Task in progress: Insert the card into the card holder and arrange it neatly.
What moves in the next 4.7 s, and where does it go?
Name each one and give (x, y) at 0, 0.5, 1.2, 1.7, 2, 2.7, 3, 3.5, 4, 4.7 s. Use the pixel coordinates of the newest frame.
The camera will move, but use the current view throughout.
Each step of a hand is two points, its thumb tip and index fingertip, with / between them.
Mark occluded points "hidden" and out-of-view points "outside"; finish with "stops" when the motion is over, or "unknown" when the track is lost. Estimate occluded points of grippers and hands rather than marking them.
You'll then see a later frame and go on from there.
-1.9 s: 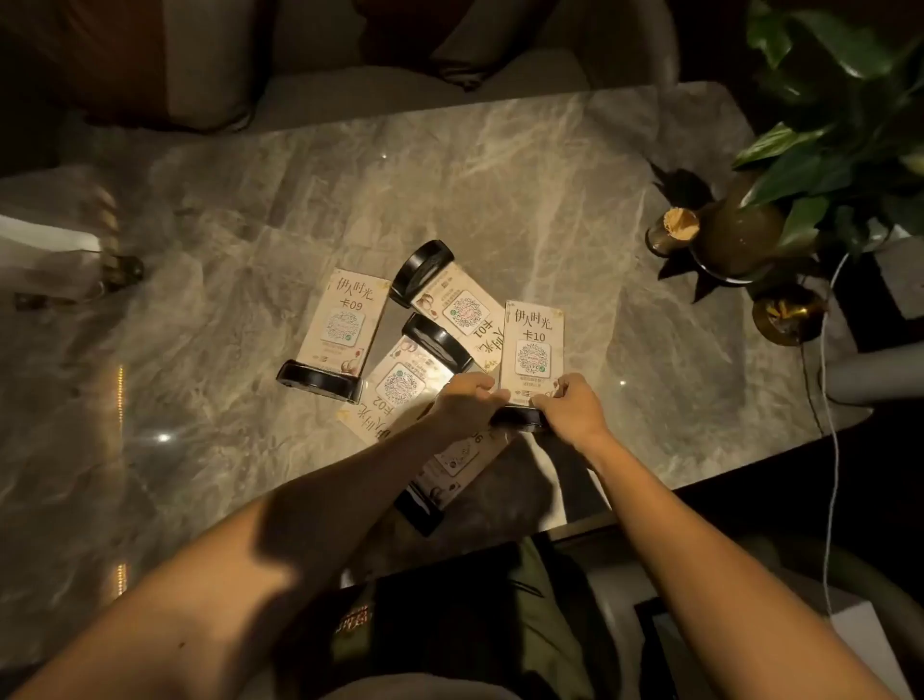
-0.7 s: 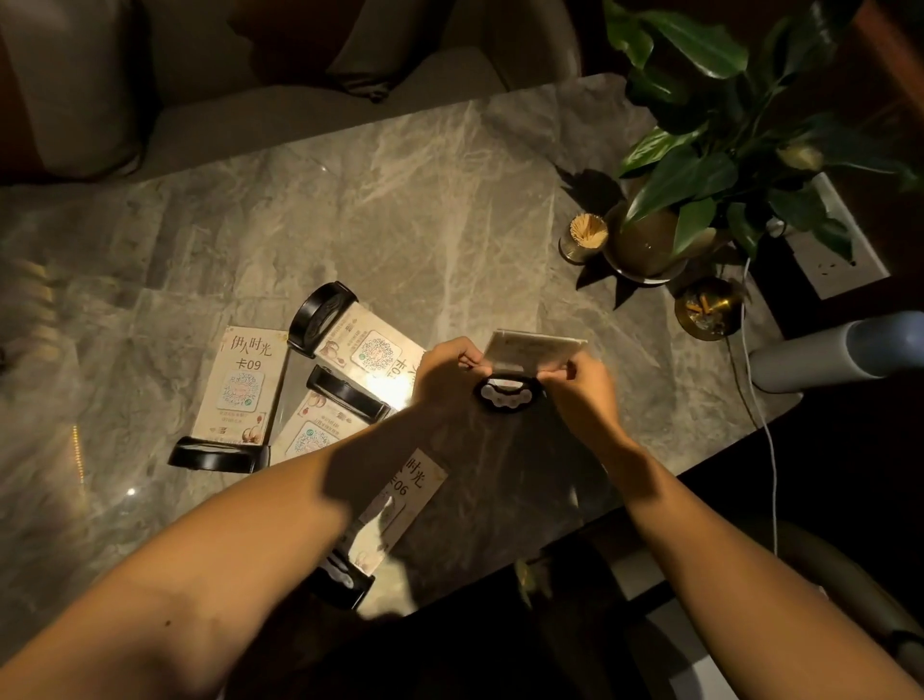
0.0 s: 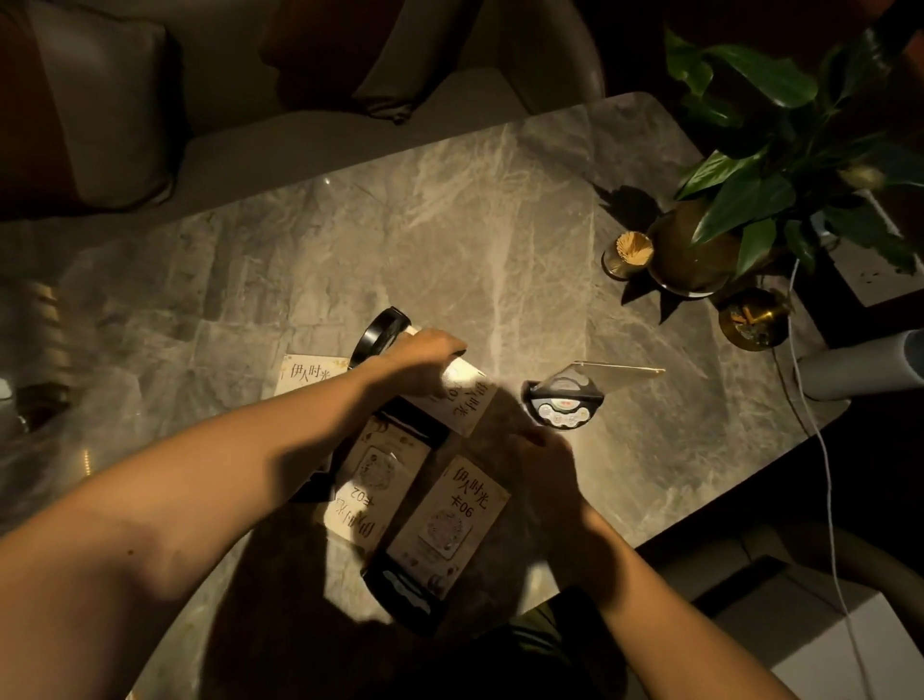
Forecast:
card holder with black base, card 01: (430, 372) (437, 361) (445, 316) (440, 330) stops
card holder with black base, card 06: (440, 538) (440, 538) (440, 538) (440, 538) (439, 535) (487, 489) (524, 464) (520, 472) stops
card holder with black base, card 02: (380, 471) (380, 471) (380, 471) (380, 471) (380, 471) (380, 471) (380, 471) (382, 465) (389, 466) (394, 417)
left hand: (460, 386)/(461, 356) (444, 374)/(456, 345) (451, 319)/(437, 297) (437, 402)/(428, 370) (439, 476)/(436, 456) (453, 485)/(452, 479) (498, 454)/(491, 451) (424, 479)/(409, 458) (358, 508)/(344, 489) (396, 446)/(397, 464)

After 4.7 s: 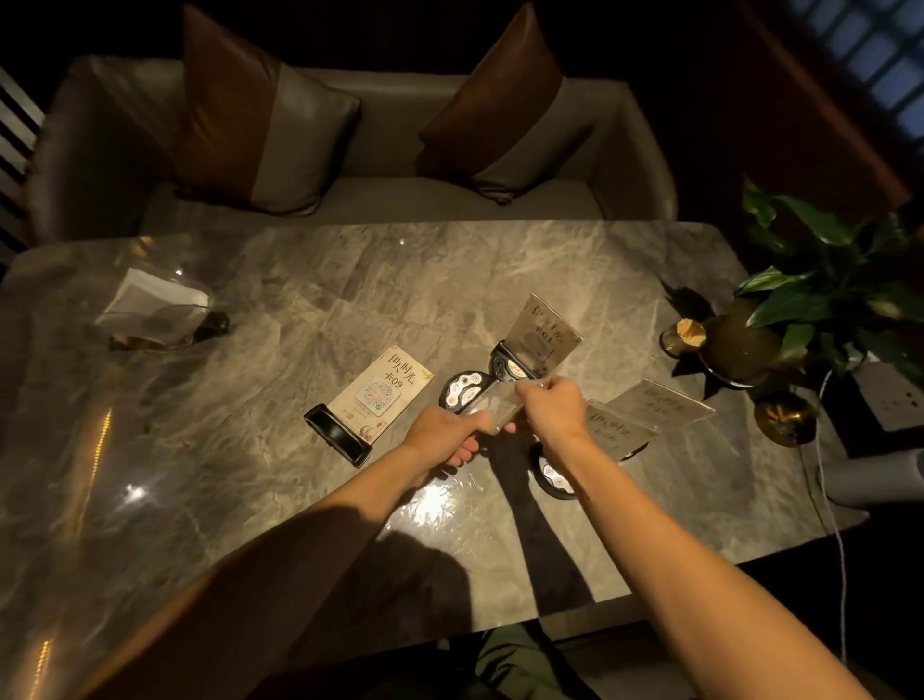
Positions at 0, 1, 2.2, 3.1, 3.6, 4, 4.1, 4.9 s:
card holder with black base, card 10: (653, 411) (653, 411) (658, 376) (677, 377) (639, 407) (631, 415) (631, 414) (621, 425)
card holder with black base, card 06: (599, 440) (599, 440) (588, 392) (585, 432) (561, 442) (560, 446) stops
left hand: (489, 417)/(479, 437) (498, 439)/(510, 405) (572, 414)/(550, 391) (567, 449)/(552, 432) (534, 448)/(529, 442) (535, 467)/(531, 447) (520, 471)/(517, 448) (359, 403)/(354, 386)
right hand: (518, 390)/(518, 399) (517, 371)/(520, 381) (661, 409)/(668, 403) (671, 418)/(670, 398) (629, 445)/(624, 440) (625, 451)/(620, 453) (628, 459)/(624, 455) (392, 446)/(388, 459)

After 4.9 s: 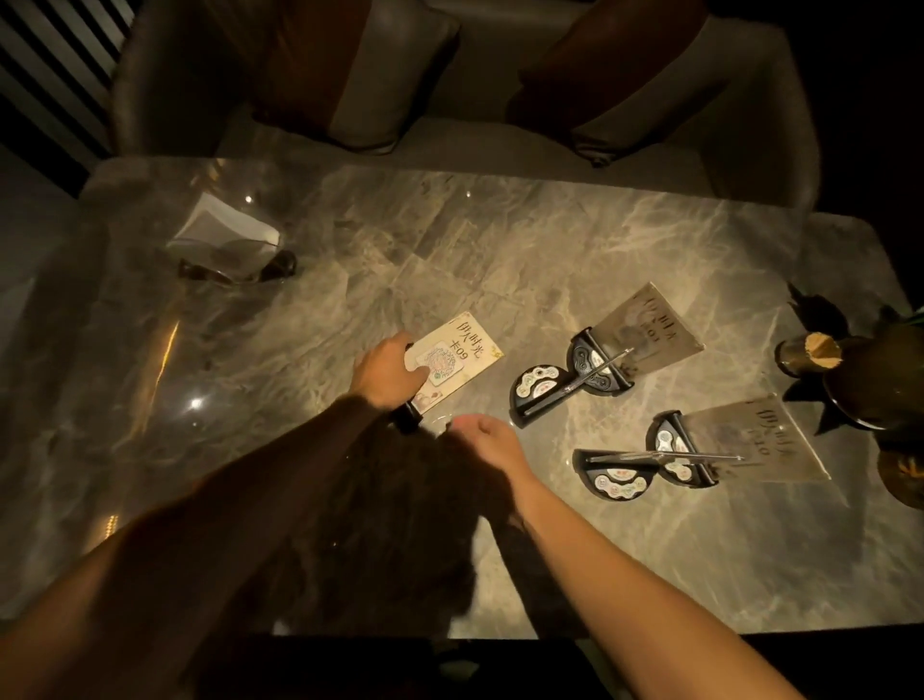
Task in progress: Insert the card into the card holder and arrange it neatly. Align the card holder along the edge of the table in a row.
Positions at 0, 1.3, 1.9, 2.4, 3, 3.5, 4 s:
card holder with black base, card 10: (729, 445) (729, 445) (729, 445) (742, 456) (755, 452) (751, 445) (853, 412)
card holder with black base, card 06: (635, 469) (635, 469) (635, 469) (649, 471) (660, 489) (652, 481) (725, 474)
card holder with black base, card 09: (440, 367) (464, 425) stops
left hand: (423, 377)/(420, 357) (466, 422)/(458, 382) (785, 418)/(736, 343) (700, 467)/(709, 458) (704, 491)/(711, 470) (722, 486)/(666, 429) (799, 424)/(824, 424)
right hand: (454, 431)/(447, 444) (511, 438)/(505, 421) (767, 377)/(768, 333) (787, 455)/(778, 433) (812, 435)/(785, 423) (810, 418)/(783, 405) outside/(888, 342)

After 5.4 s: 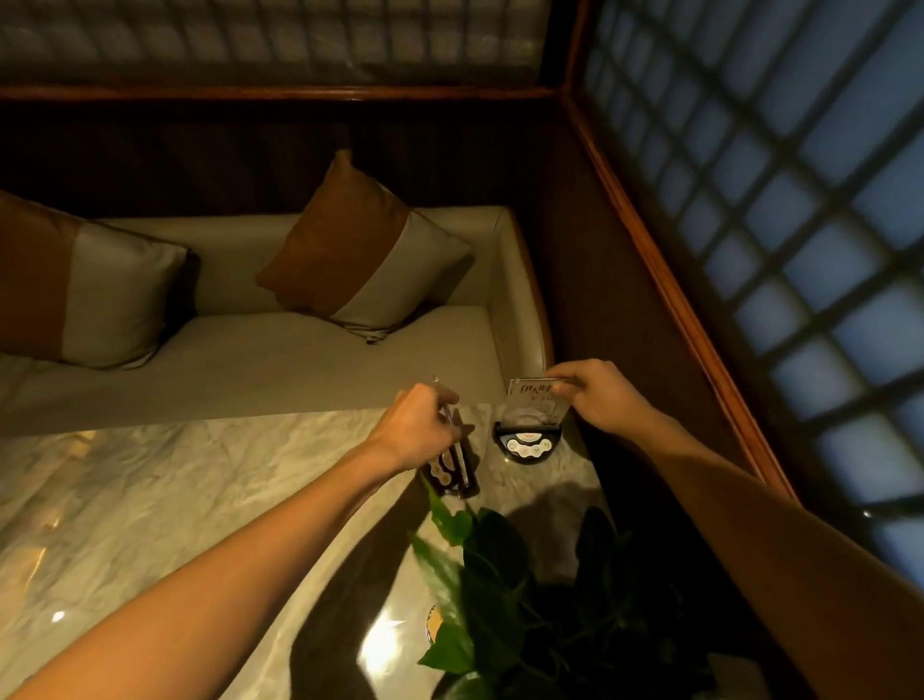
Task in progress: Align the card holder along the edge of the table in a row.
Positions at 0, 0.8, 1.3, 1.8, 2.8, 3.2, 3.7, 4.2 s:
card holder with black base, card 10: (531, 419) (547, 408) (548, 410) (548, 408) (562, 399) stops
card holder with black base, card 01: (140, 695) (140, 695) (140, 695) (140, 695) (140, 695) (140, 695) outside (195, 653)
card holder with black base, card 06: (449, 447) (475, 415) (479, 412) (481, 412) (499, 394) stops
left hand: (454, 425)/(457, 397) (469, 382)/(479, 372) (482, 379)/(490, 370) (486, 379)/(491, 366) (257, 465)/(252, 429) outside outside outside
right hand: (559, 384)/(545, 379) (574, 377)/(557, 372) (580, 379)/(563, 374) (582, 374)/(564, 371) (444, 366)/(449, 318) (53, 628)/(119, 524) outside (152, 649)/(165, 648)

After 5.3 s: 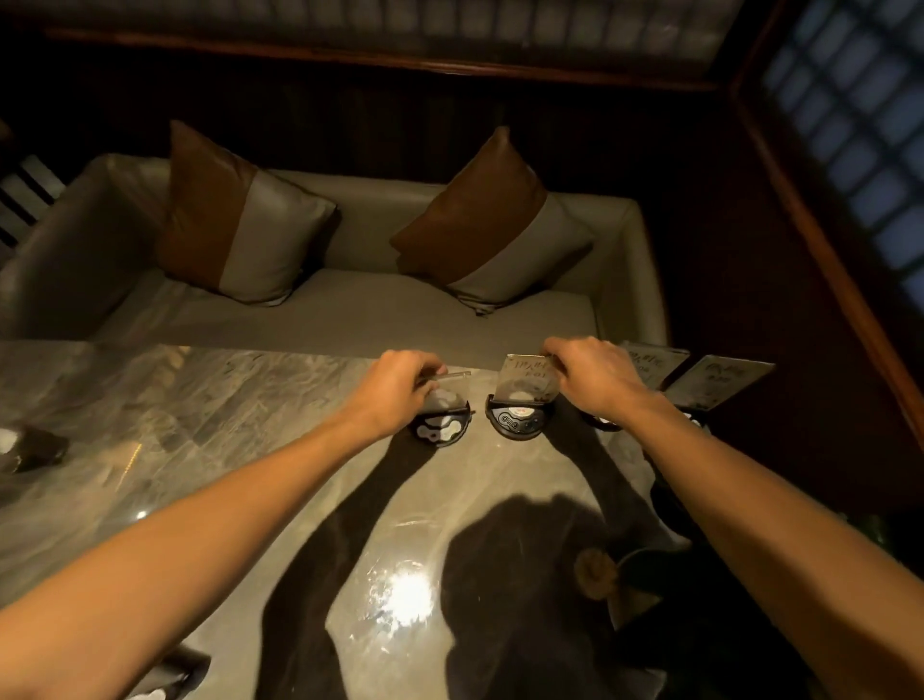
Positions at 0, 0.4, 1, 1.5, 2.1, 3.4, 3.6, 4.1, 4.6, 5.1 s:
card holder with black base, card 01: (523, 394) (532, 390) (530, 393) (525, 392) (525, 392) (525, 392) (525, 392) (538, 389) (553, 382) (563, 378)
card holder with black base, card 06: (642, 375) (642, 375) (642, 375) (642, 375) (642, 375) (642, 375) (642, 375) (617, 388) (620, 384) (627, 381)
card holder with black base, card 02: (443, 407) (470, 384) (459, 377) stops
card holder with black base, card 09: (170, 678) (170, 678) (170, 678) (170, 678) (154, 644) (363, 383) (372, 376) stops
left hand: (435, 381)/(444, 369) (462, 351)/(476, 340) (407, 386)/(408, 350) (92, 552)/(98, 498) (26, 676)/(40, 640) (343, 355)/(343, 330) (400, 338)/(397, 304) (552, 359)/(557, 335) (565, 354)/(573, 351) (571, 347)/(582, 349)
right hand: (549, 366)/(544, 360) (563, 358)/(555, 358) (548, 355)/(562, 338) (184, 558)/(223, 459) (89, 663)/(90, 651) (395, 351)/(393, 324) (486, 327)/(485, 304) (646, 354)/(642, 338) (654, 366)/(642, 356) (660, 363)/(645, 357)

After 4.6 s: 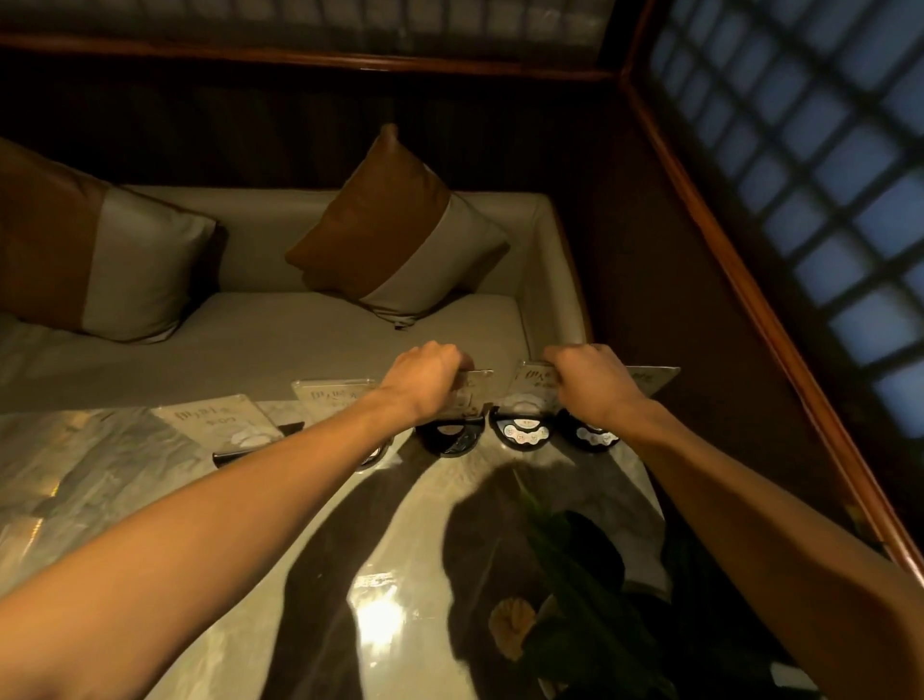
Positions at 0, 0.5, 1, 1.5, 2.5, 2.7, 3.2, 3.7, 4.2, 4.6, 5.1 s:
card holder with black base, card 02: (341, 411) (341, 411) (341, 411) (350, 422) (381, 409) stops
left hand: (455, 383)/(466, 378) (462, 374)/(476, 375) (420, 380)/(421, 342) (311, 389)/(330, 376) (353, 372)/(367, 361) (353, 374)/(364, 362) (349, 373)/(358, 366) (343, 374)/(354, 365) (344, 377)/(355, 367) (351, 374)/(362, 365) (334, 397)/(340, 358)
right hand: (554, 386)/(542, 374) (560, 381)/(545, 375) (490, 359)/(484, 329) (367, 382)/(372, 389) (399, 367)/(401, 371) (399, 368)/(399, 371) (400, 367)/(392, 369) (396, 370)/(393, 372) (395, 375)/(394, 377) (402, 368)/(396, 370) (400, 374)/(394, 364)

